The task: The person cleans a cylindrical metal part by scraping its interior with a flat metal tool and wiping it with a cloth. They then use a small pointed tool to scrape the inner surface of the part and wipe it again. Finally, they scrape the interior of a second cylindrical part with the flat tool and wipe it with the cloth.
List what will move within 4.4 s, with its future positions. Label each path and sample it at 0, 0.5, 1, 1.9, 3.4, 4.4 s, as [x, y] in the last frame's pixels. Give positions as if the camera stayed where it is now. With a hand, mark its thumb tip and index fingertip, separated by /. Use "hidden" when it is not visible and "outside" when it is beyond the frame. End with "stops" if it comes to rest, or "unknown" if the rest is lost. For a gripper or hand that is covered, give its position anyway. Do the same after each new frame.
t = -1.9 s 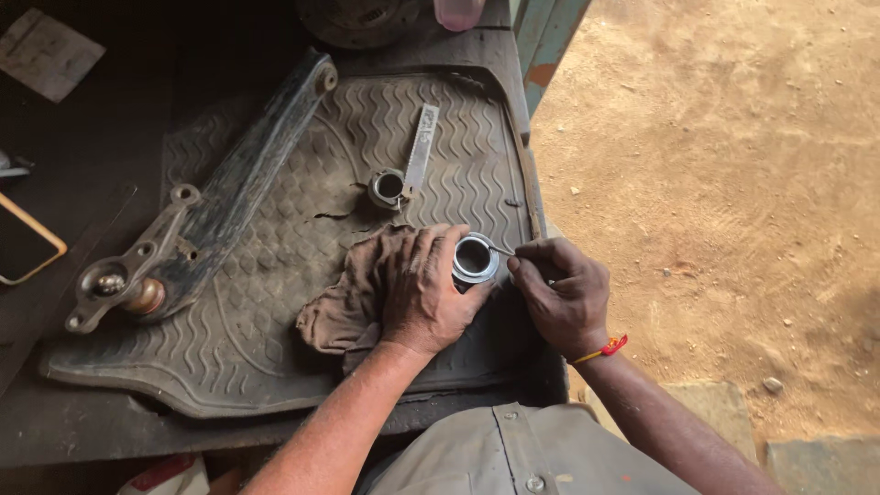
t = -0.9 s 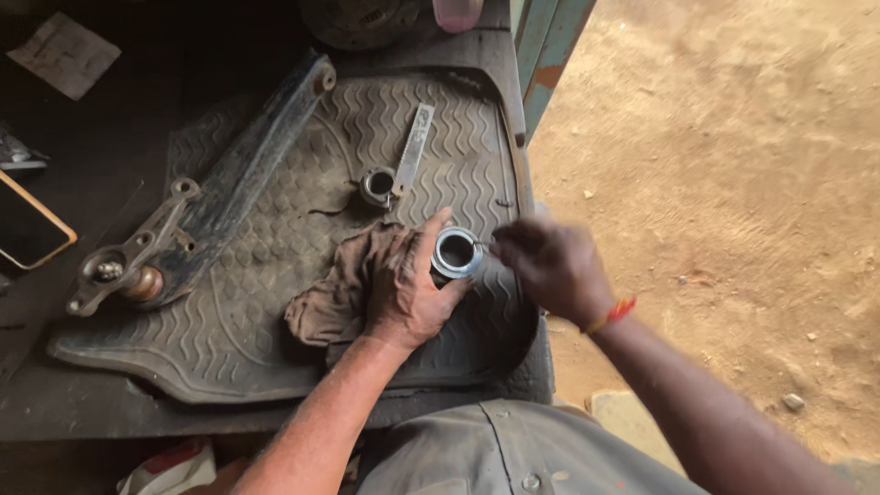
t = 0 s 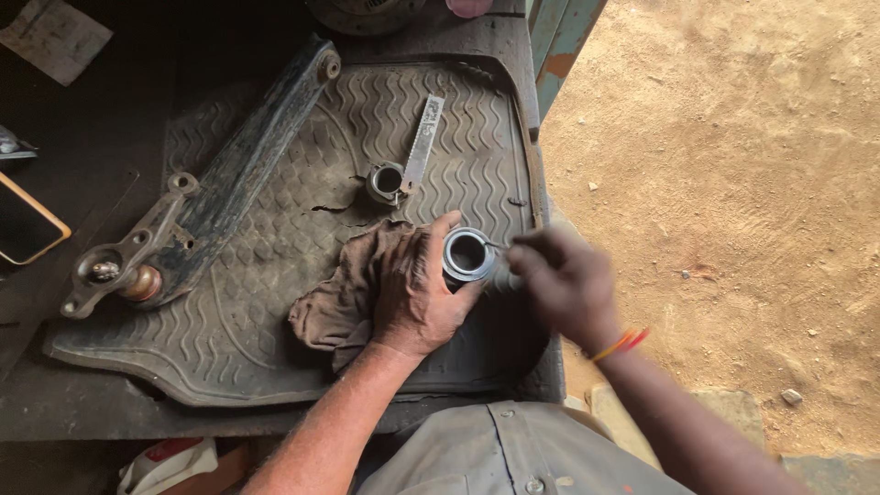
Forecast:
small screwdriver: [509, 249] [499, 231] [487, 235] [497, 281] [511, 276] [514, 270]
left hand: [483, 275]/[455, 215] [486, 277]/[454, 207] [485, 277]/[455, 205] [489, 284]/[450, 212] [490, 297]/[464, 229] [489, 296]/[471, 238]
right hand: [517, 254]/[518, 244] [499, 234]/[506, 225] [490, 242]/[497, 233] [508, 305]/[502, 286] [512, 274]/[516, 270] [514, 279]/[522, 279]

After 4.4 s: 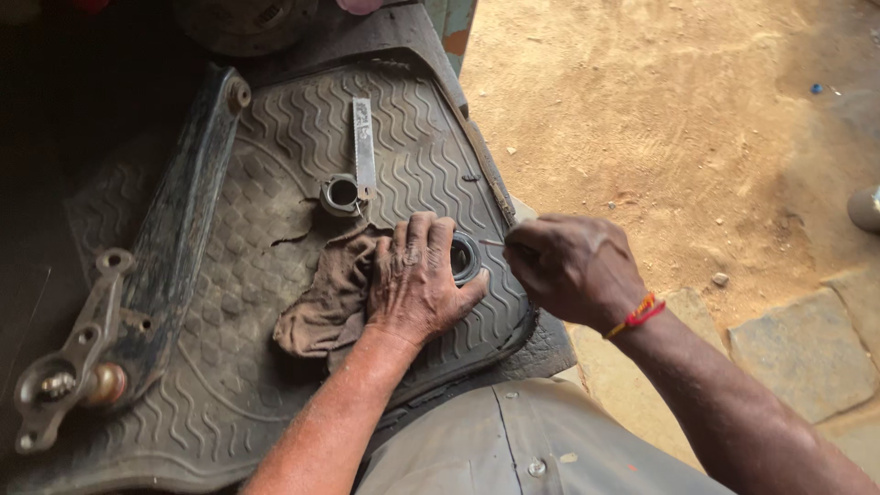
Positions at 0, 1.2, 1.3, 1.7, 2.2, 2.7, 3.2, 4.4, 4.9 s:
small screwdriver: [505, 245] hidden hidden hidden [472, 242] [470, 240] [467, 238] [492, 246] [482, 258]
left hand: [484, 277]/[450, 228] [481, 285]/[450, 228] [475, 284]/[449, 227] [470, 284]/[451, 230] [471, 293]/[446, 231] [464, 293]/[436, 234] [456, 292]/[440, 228] [464, 291]/[435, 227] [462, 291]/[432, 234]
right hand: [507, 254]/[514, 252] [481, 243]/[484, 245] [463, 261]/[473, 262] [447, 282]/[456, 275] [481, 232]/[481, 231] [471, 251]/[470, 249] [472, 241]/[472, 233] [487, 250]/[490, 244] [485, 269]/[485, 256]

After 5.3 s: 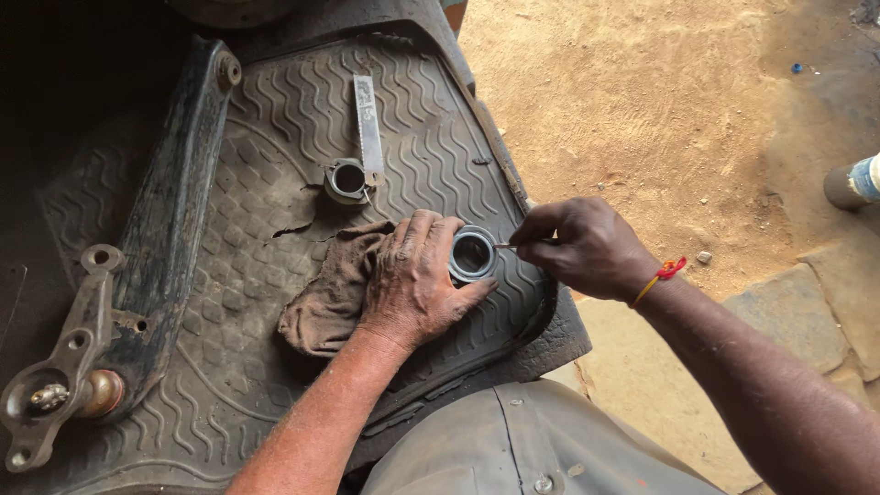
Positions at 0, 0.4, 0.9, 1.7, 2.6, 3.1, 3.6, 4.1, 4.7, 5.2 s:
small screwdriver: [520, 245] [519, 249] [504, 247] [504, 254] [522, 250] [501, 249] [501, 242] [500, 235] [509, 258] [510, 254]
right hand: [521, 250]/[516, 243] [522, 261]/[519, 252] [512, 250]/[518, 252] [508, 265]/[510, 260] [524, 256]/[524, 252] [506, 262]/[510, 258] [507, 255]/[511, 253] [509, 250]/[511, 245] [513, 272]/[520, 271] [517, 251]/[525, 259]

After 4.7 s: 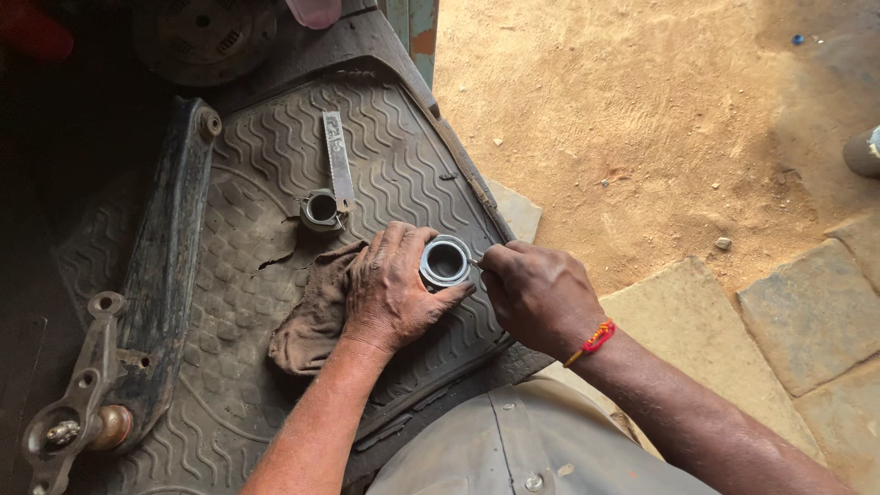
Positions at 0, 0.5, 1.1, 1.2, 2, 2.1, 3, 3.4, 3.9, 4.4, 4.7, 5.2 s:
small screwdriver: [480, 264] [480, 260] [486, 256] [496, 262] [469, 255] [474, 257] [517, 281] [523, 293] [510, 295] [512, 282] [511, 273] [508, 267]
left hand: [466, 286]/[435, 237] [473, 289]/[436, 239] [473, 290]/[436, 236] [473, 293]/[437, 233] [476, 298]/[439, 232] [479, 302]/[448, 235] [466, 292]/[422, 215] [465, 291]/[425, 228] [459, 298]/[429, 237] [448, 299]/[435, 229] [452, 288]/[433, 220] [458, 287]/[420, 214]
right hand: [485, 276]/[492, 275] [486, 256]/[496, 262] [490, 256]/[499, 252] [498, 264]/[505, 260] [479, 246]/[474, 249] [494, 259]/[484, 255] [522, 297]/[502, 279] [519, 312]/[506, 278] [507, 308]/[499, 285] [509, 296]/[502, 274] [512, 287]/[506, 263] [514, 283]/[509, 259]

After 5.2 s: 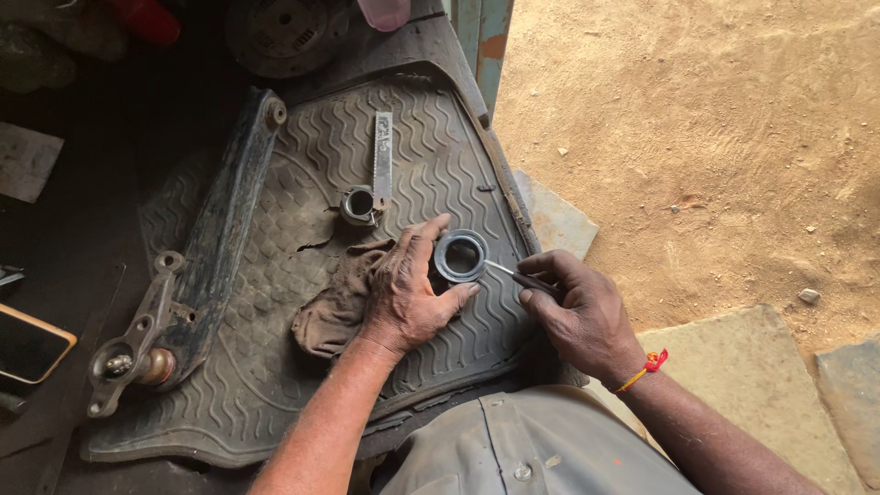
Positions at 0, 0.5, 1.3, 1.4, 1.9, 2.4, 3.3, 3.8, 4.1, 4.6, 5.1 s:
round steel bearing: [461, 256] [460, 267] [462, 266] [464, 266] [459, 264] [520, 264] [519, 269] stops
small screwdriver: [523, 278] [541, 272] [514, 239] [517, 239] [509, 251] [571, 267] [552, 274] [543, 277] [545, 277] [545, 282] [561, 303]
left hand: [472, 290]/[443, 217] [471, 303]/[439, 205] [469, 297]/[444, 209] [469, 299]/[445, 209] [477, 296]/[450, 228] [527, 301]/[524, 223] [542, 300]/[524, 233] [542, 302]/[522, 235] stops
right hand: [525, 294]/[525, 271] [531, 281]/[534, 264] [512, 226]/[527, 222] [511, 225]/[526, 223] [507, 246]/[528, 245] [579, 264]/[596, 267] [554, 282]/[572, 282] [556, 274]/[576, 282] [559, 287]/[575, 284] [553, 281]/[573, 285] [566, 310]/[571, 303]

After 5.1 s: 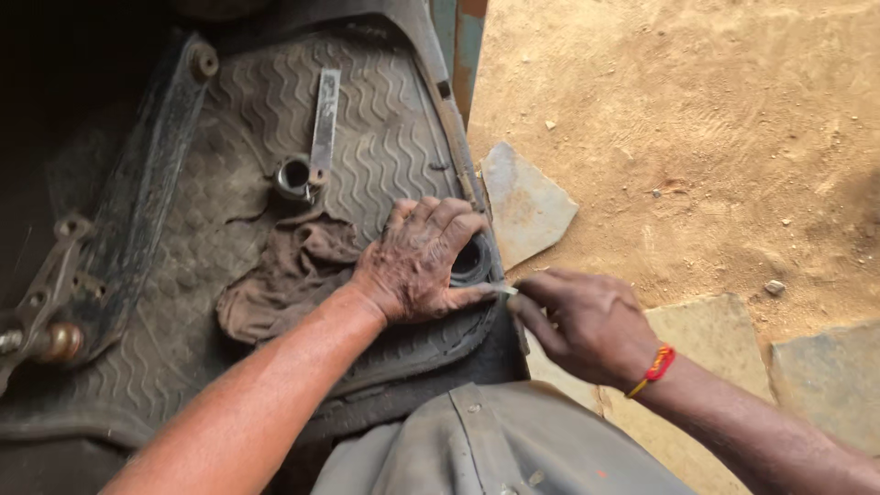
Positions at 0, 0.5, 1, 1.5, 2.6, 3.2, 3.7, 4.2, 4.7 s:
round steel bearing: [469, 257] [461, 254] [459, 246] [459, 246] hidden [443, 217] [445, 204] [423, 215] [435, 205]
small screwdriver: [517, 292] [545, 296] [494, 308] [331, 274] [359, 303] stops
dirty brown rag: [285, 276] [285, 276] [285, 276] [196, 252] [474, 206] [553, 91] [541, 185] [470, 178] [472, 162]
left hand: [491, 296]/[478, 217] [482, 298]/[472, 204] [421, 273]/[399, 197] [136, 247]/[147, 248] [471, 258]/[440, 170] [455, 252]/[441, 184] [445, 244]/[426, 142] [432, 244]/[418, 148] [446, 242]/[411, 138]
right hand: [514, 300]/[521, 293] [544, 312]/[540, 295] [504, 305]/[508, 300] [341, 286]/[334, 272] [469, 221]/[459, 214] [555, 81]/[559, 88] [551, 203]/[536, 182] [460, 244]/[448, 205] [456, 195]/[442, 164]

